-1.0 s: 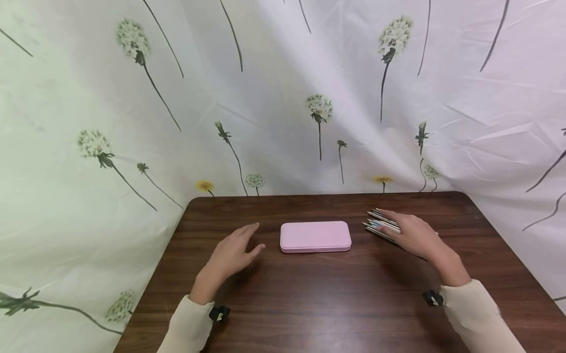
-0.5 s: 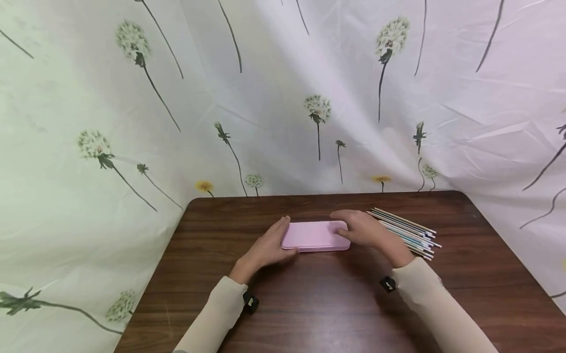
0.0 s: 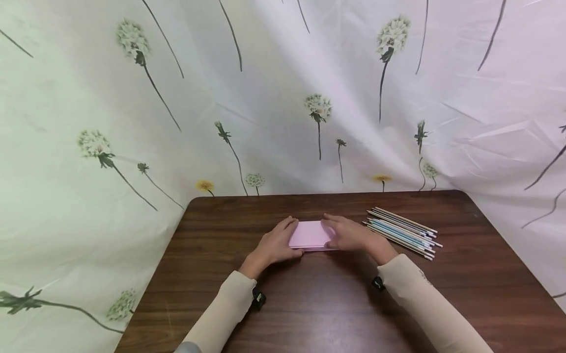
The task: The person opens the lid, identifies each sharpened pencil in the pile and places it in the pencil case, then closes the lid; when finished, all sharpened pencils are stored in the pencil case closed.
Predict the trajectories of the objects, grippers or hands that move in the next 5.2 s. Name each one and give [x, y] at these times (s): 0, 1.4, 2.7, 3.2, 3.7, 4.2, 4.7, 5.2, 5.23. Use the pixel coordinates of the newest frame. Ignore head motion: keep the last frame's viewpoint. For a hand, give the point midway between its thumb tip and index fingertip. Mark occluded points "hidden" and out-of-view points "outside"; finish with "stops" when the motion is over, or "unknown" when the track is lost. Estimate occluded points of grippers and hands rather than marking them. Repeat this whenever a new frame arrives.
left hand: [289, 235] [290, 238] [293, 238] [290, 231] [278, 232] stops
right hand: [312, 232] [313, 238] [313, 235] [316, 227] [325, 207] [334, 195] [333, 195] [332, 201] [332, 201]

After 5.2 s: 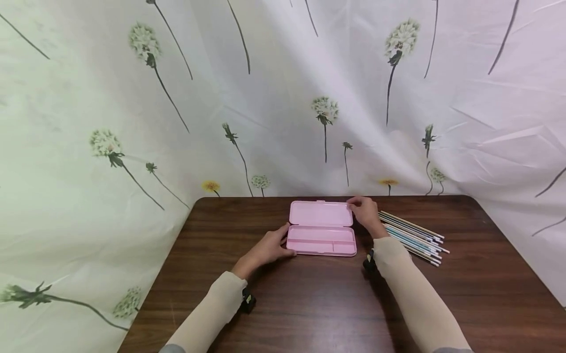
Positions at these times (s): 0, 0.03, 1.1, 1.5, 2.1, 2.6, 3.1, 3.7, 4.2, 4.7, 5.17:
light blue pencil: hidden hidden hidden hidden hidden [402, 238] [402, 239] [401, 237] [394, 222] [363, 210] [336, 213]
right hand: [337, 203] [337, 203] [375, 201] [398, 219] [411, 249] [409, 251] [409, 250] [412, 241] [404, 228] [376, 215] [350, 214]

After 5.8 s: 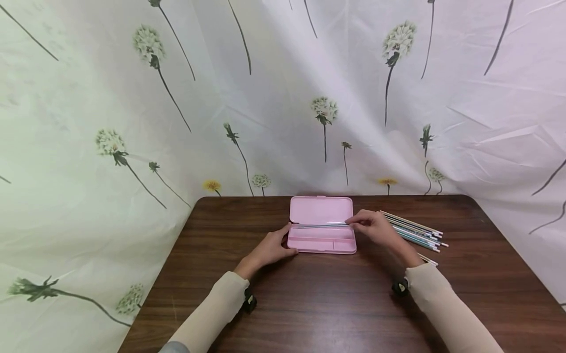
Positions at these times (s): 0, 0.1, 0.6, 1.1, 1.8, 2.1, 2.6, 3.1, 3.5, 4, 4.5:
light blue pencil: [324, 226] [323, 229] [324, 235] stops
right hand: [337, 224] [336, 226] [332, 234] [330, 236] [355, 224] [378, 225] [408, 238] [416, 247] [418, 249] stops

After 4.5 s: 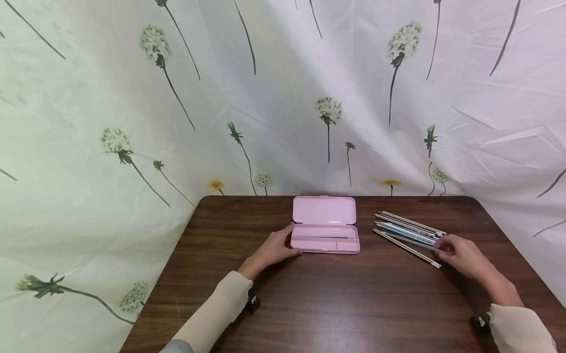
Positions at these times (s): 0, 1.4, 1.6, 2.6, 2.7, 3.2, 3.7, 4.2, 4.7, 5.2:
blue pencil: [408, 238] [356, 206] [343, 207] [324, 225] [323, 225] [325, 233] [325, 233] [325, 236] [326, 232] [326, 232]
right hand: [424, 250] [366, 209] [355, 209] [332, 225] [333, 225] [334, 229] [332, 234] [332, 235] [339, 229] [373, 223]

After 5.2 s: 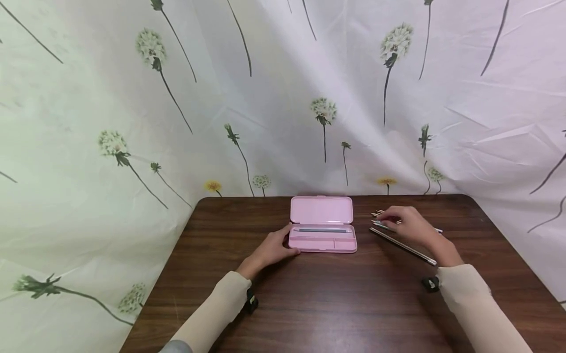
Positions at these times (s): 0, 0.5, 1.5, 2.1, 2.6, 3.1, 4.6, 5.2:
blue pencil: [406, 233] [406, 233] [406, 233] [404, 234] [404, 235] [404, 230] [338, 215] [325, 226]
right hand: [369, 222] [400, 227] [412, 243] [413, 244] [415, 247] [417, 245] [345, 217] [336, 226]

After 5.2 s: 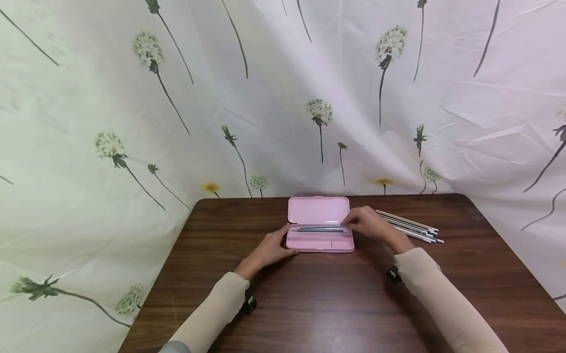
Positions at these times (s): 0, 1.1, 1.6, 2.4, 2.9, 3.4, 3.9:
right hand: [333, 226] [326, 235] [335, 226] [375, 219] [396, 221] [410, 230] [409, 240]

